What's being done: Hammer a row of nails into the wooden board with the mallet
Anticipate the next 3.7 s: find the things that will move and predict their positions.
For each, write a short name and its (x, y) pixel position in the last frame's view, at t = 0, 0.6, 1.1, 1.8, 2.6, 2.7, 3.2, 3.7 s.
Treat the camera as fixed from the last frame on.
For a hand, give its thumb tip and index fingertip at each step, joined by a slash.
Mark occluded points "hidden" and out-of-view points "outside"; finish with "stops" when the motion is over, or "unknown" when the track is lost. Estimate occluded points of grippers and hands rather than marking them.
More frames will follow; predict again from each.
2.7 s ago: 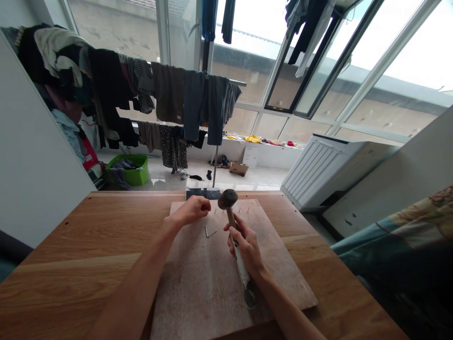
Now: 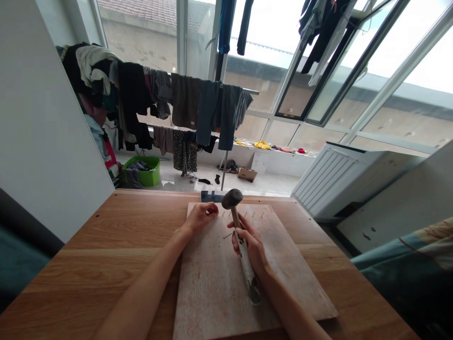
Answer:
rubber mallet with white handle: (241, 236) (236, 241) (237, 241) (246, 237) (242, 237) (238, 238) (227, 246) (252, 266)
steel nail: (228, 235) (228, 235) (228, 235) (206, 213) stops
left hand: (217, 214)/(217, 214) (217, 214)/(218, 210) (217, 215)/(216, 209) (202, 220)/(206, 220) (208, 215)/(210, 212) (209, 214)/(209, 214) (206, 215)/(208, 215) (199, 207)/(201, 207)
right hand: (237, 228)/(232, 214) (231, 231)/(226, 217) (232, 230)/(230, 214) (242, 224)/(240, 212) (237, 226)/(235, 212) (234, 228)/(231, 212) (220, 235)/(217, 218) (245, 247)/(241, 240)

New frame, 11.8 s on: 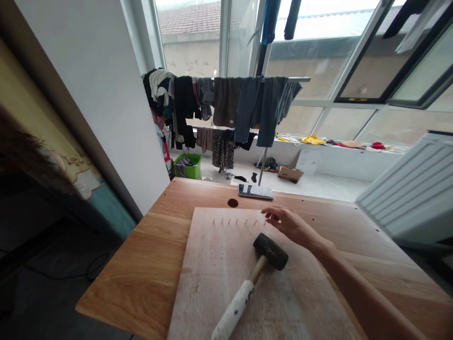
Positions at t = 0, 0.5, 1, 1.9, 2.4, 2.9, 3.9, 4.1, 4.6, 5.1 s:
wooden board: (249, 280) (249, 280) (249, 280) (249, 280) (249, 280) (249, 280) (181, 244) (181, 244) (236, 258) (262, 260)
right hand: (268, 219)/(261, 216) (259, 222)/(254, 226) (248, 219)/(245, 226) (250, 229)/(243, 228) unknown

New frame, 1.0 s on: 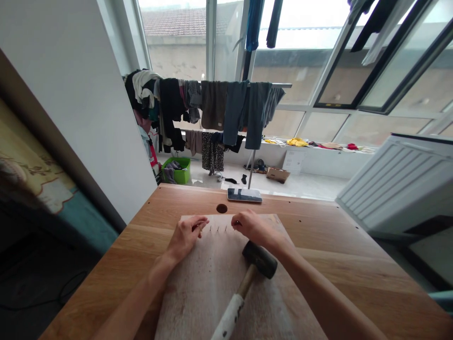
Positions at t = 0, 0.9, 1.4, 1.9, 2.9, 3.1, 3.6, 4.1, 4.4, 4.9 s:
rubber mallet with white handle: (243, 288) (243, 288) (243, 288) (243, 288) (243, 288) (243, 288) (243, 288) (243, 288) (260, 279) (293, 284)
wooden board: (235, 281) (235, 281) (235, 281) (235, 281) (166, 259) (166, 258) (225, 269) (252, 269) stops
steel nail: (202, 228) (198, 233) (196, 237) (196, 237) (196, 237) (196, 237) (196, 237) (196, 237) (196, 237) hidden
left hand: (207, 223)/(210, 222) (204, 234)/(209, 220) (186, 317)/(194, 306) (177, 324)/(183, 300) (92, 263)/(100, 254) (100, 256)/(102, 250) (164, 281)/(166, 271) (214, 264)/(215, 243) (222, 227)/(217, 217) (262, 250)/(263, 232)
right hand: (237, 225)/(234, 233) (238, 238)/(231, 237) unknown

